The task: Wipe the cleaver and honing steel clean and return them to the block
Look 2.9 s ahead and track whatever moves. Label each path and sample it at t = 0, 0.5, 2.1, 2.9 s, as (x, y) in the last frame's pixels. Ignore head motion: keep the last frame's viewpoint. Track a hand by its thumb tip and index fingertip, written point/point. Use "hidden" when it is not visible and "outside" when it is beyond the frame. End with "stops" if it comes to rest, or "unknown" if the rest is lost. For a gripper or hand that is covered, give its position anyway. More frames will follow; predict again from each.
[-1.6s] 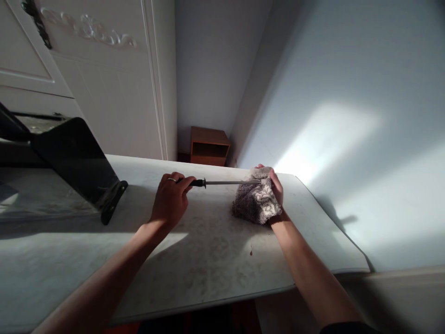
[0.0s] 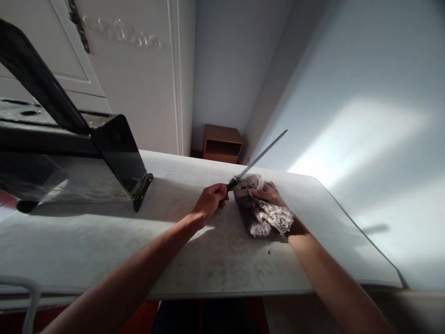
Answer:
black-handled honing steel: (252, 164) (257, 164) (271, 159) (264, 157)
left hand: (232, 187)/(234, 191) (235, 198)/(237, 181) (235, 199)/(239, 199) (245, 207)/(241, 203)
right hand: (251, 190)/(249, 185) (250, 193)/(250, 187) (263, 178)/(255, 183) (255, 181)/(250, 187)

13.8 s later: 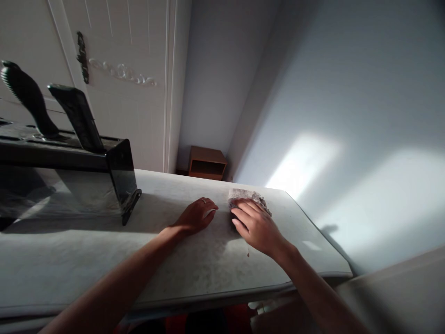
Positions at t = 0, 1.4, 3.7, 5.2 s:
black-handled honing steel: (33, 104) hidden (25, 116) (256, 145)
grey-brown patterned cloth: (250, 204) (304, 227) (307, 231) (307, 231)
black and clear knife block with cleaver: (63, 181) (63, 181) outside (252, 177)
left hand: (213, 212)/(218, 211) (206, 207)/(209, 206) outside/(4, 167) unknown
right hand: (237, 219)/(230, 210) (303, 235)/(297, 222) (111, 196)/(118, 165) (266, 181)/(265, 174)

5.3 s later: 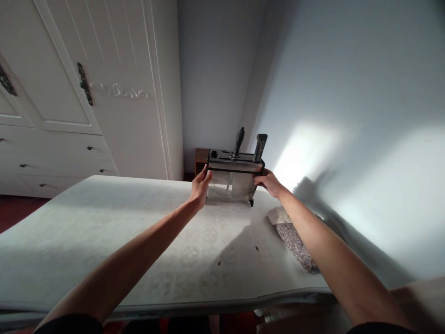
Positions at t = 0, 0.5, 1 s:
black-handled honing steel: (238, 145) (266, 148) (281, 149)
black and clear knife block with cleaver: (232, 178) (258, 178) (269, 178)
left hand: (212, 170)/(212, 165) (239, 174)/(234, 166) (253, 175)/(247, 167)
right hand: (255, 182)/(255, 176) (278, 183)/(277, 177) (291, 186)/(293, 181)

